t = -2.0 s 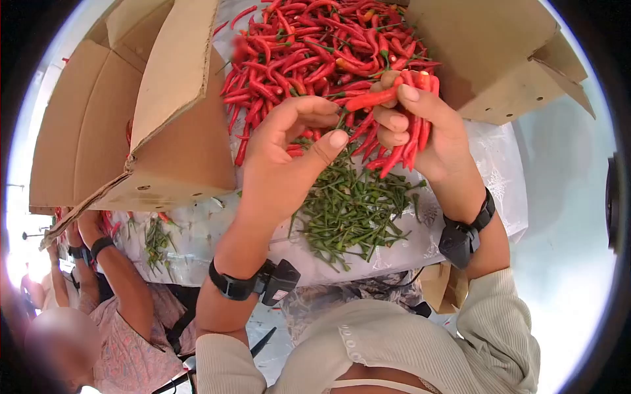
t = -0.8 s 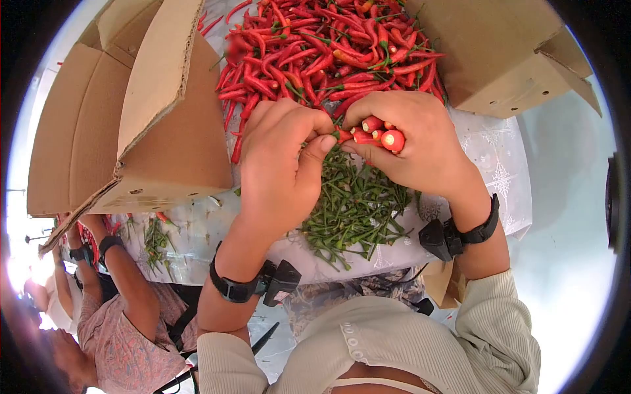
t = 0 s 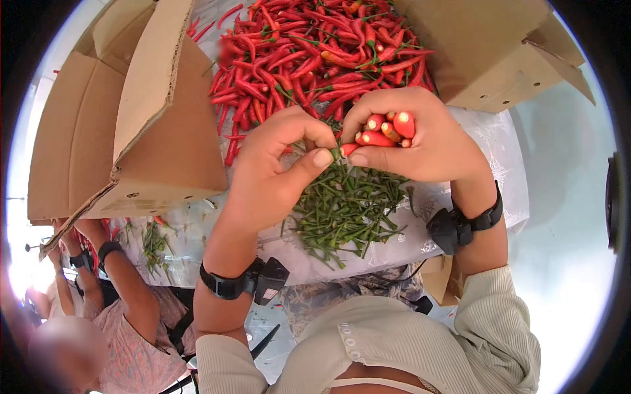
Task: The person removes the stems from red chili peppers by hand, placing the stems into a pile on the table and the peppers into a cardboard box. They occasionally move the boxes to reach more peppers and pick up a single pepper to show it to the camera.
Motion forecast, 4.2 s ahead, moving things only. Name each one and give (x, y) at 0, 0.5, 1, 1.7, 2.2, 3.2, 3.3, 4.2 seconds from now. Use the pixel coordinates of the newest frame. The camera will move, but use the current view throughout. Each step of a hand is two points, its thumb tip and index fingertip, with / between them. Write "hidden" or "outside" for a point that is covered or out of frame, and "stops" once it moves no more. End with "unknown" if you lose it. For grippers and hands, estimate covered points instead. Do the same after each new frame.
bunch of red chili peppers: (387, 129) (372, 147) (374, 117) (380, 114) (384, 94) (387, 110) (392, 100) (350, 88)
left hand: (330, 155)/(324, 148) (318, 160)/(320, 149) (332, 146)/(318, 127) (321, 140)/(312, 131) (326, 146)/(315, 143) (308, 121)/(296, 113) (310, 124)/(300, 119) (309, 121)/(304, 119)
right hand: (355, 161)/(354, 137) (382, 159)/(369, 139) (345, 149)/(349, 124) (354, 140)/(352, 121) (368, 103)/(369, 76) (351, 131)/(356, 108) (352, 128)/(360, 96) (351, 94)/(346, 71)

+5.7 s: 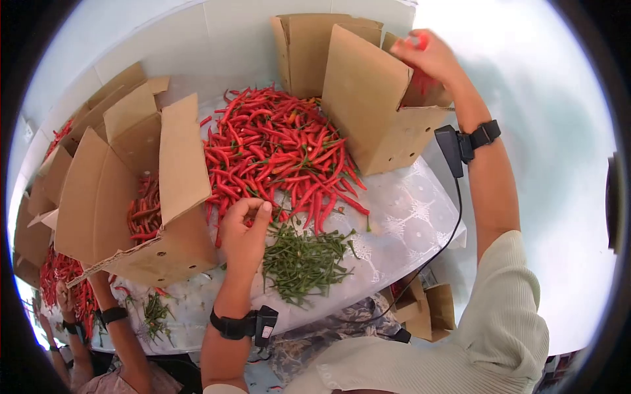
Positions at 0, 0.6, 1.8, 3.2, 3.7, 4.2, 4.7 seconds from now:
bunch of red chili peppers: hidden hidden hidden (296, 208) (313, 165) (321, 176) (304, 205)
left hand: (267, 204)/(263, 205) (268, 205)/(264, 205) (261, 201)/(257, 196) (281, 216)/(275, 211) (284, 219)/(280, 215) (275, 204)/(272, 205) (272, 206)/(267, 198)
right hand: (403, 46)/(409, 36) (297, 139)/(313, 118) (301, 182)/(299, 167) (291, 216)/(289, 208) (309, 170)/(310, 174) (300, 174)/(309, 171) (292, 219)/(291, 202)

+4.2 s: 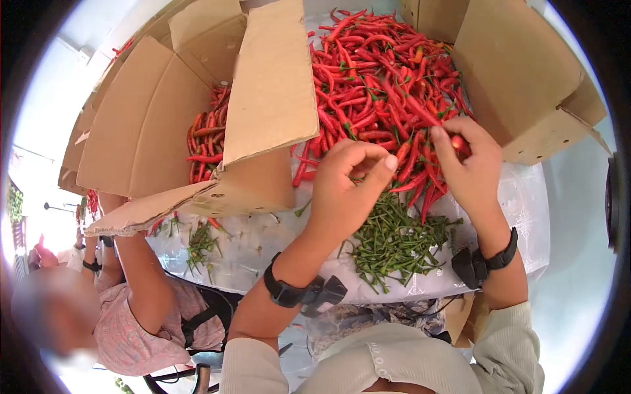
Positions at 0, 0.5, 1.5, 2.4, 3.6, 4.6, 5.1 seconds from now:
bunch of red chili peppers: (458, 145) (432, 177) (421, 189) (430, 185) (446, 173) (440, 181) (430, 151)
left hand: (392, 162)/(387, 160) (390, 164)/(384, 151) (403, 189)/(397, 191) (405, 188)/(402, 193) (406, 184)/(396, 163) (403, 191)/(397, 183) (401, 190)/(396, 182)
right hand: (434, 132)/(443, 132) (409, 190)/(417, 167) (411, 200)/(417, 193) (412, 198)/(414, 192) (418, 167)/(415, 158) (410, 199)/(418, 189) (407, 153)/(423, 136)

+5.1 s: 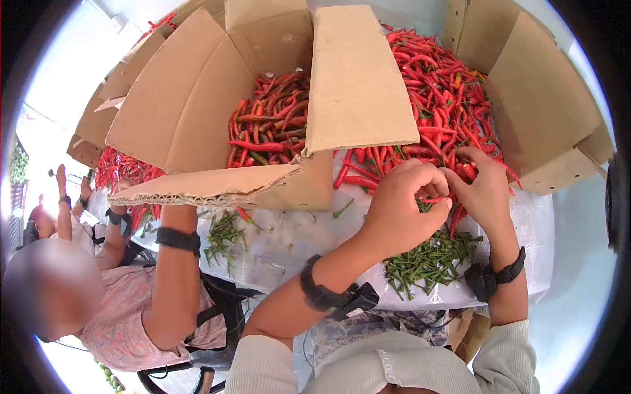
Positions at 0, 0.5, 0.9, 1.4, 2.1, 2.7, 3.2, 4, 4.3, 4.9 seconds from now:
bunch of red chili peppers: (465, 171) (495, 168) (501, 168) (518, 168) (467, 198) (491, 177) (454, 186) (462, 199) (464, 199) (488, 170)
left hand: (444, 203)/(441, 195) (441, 186)/(433, 172) (435, 184)/(430, 170) (431, 173)/(425, 166) (446, 191)/(442, 182) (414, 176)/(414, 168) (427, 170)/(419, 163) (434, 179)/(431, 177) (434, 175)/(432, 177) (429, 181)/(433, 174)
right hand: (446, 171)/(460, 157) (473, 154)/(476, 144) (481, 154)/(481, 145) (496, 151)/(495, 158) (445, 204)/(451, 191) (470, 176)/(470, 169) (440, 185)/(454, 178) (441, 197)/(447, 181) (444, 199)/(449, 182) (465, 169)/(479, 161)

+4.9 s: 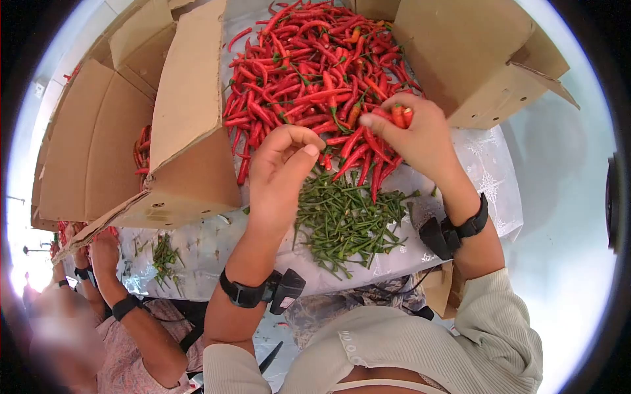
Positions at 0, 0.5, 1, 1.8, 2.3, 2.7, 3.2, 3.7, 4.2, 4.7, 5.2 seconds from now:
bunch of red chili peppers: (398, 117) (408, 117) (387, 142) (398, 118) (379, 142) (373, 158) (409, 117) (357, 148) (385, 120) (394, 122) (396, 154)
left hand: (314, 151)/(319, 142) (338, 150)/(327, 136) (333, 158)/(326, 151) (323, 165)/(326, 156) (335, 152)/(328, 143) (335, 160)/(327, 152) (318, 160)/(316, 145) (312, 151)/(306, 138) (324, 159)/(315, 140) (319, 157)/(316, 149) (336, 168)/(329, 160)
right hand: (367, 124)/(386, 110) (374, 105)/(376, 105) (355, 152)/(367, 123) (371, 127)/(390, 116) (352, 156)/(359, 137) (345, 177)/(350, 157) (386, 100)/(381, 99) (355, 146)/(348, 127) (365, 123)/(367, 107) (366, 132)/(372, 113) (371, 175)/(371, 156)

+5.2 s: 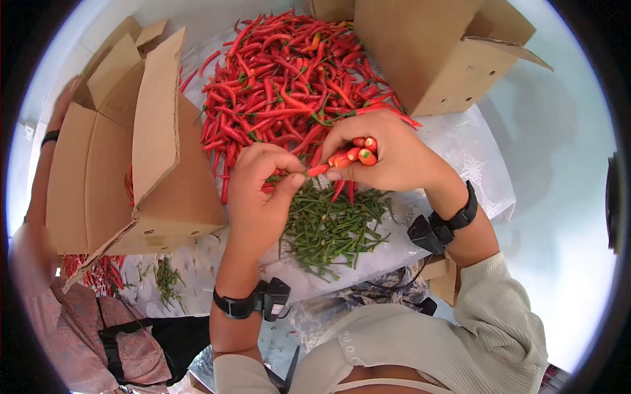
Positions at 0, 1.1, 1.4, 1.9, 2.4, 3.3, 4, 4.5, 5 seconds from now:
bunch of red chili peppers: (356, 154) (355, 186) (345, 180) hidden hidden hidden hidden hidden hidden
long red chili pepper: hidden hidden hidden (400, 158) (400, 158) (336, 156) (322, 161) (330, 168) (356, 140)
left hand: (301, 177)/(294, 170) (309, 174)/(308, 172) (309, 172)/(304, 165) (285, 153)/(292, 157) (284, 151)/(287, 156) (290, 152)/(288, 149) (298, 160)/(293, 157) (302, 173)/(298, 171) (275, 173)/(285, 177)
right hand: (333, 178)/(331, 160) (323, 174)/(319, 179) (314, 168)/(309, 175) unknown

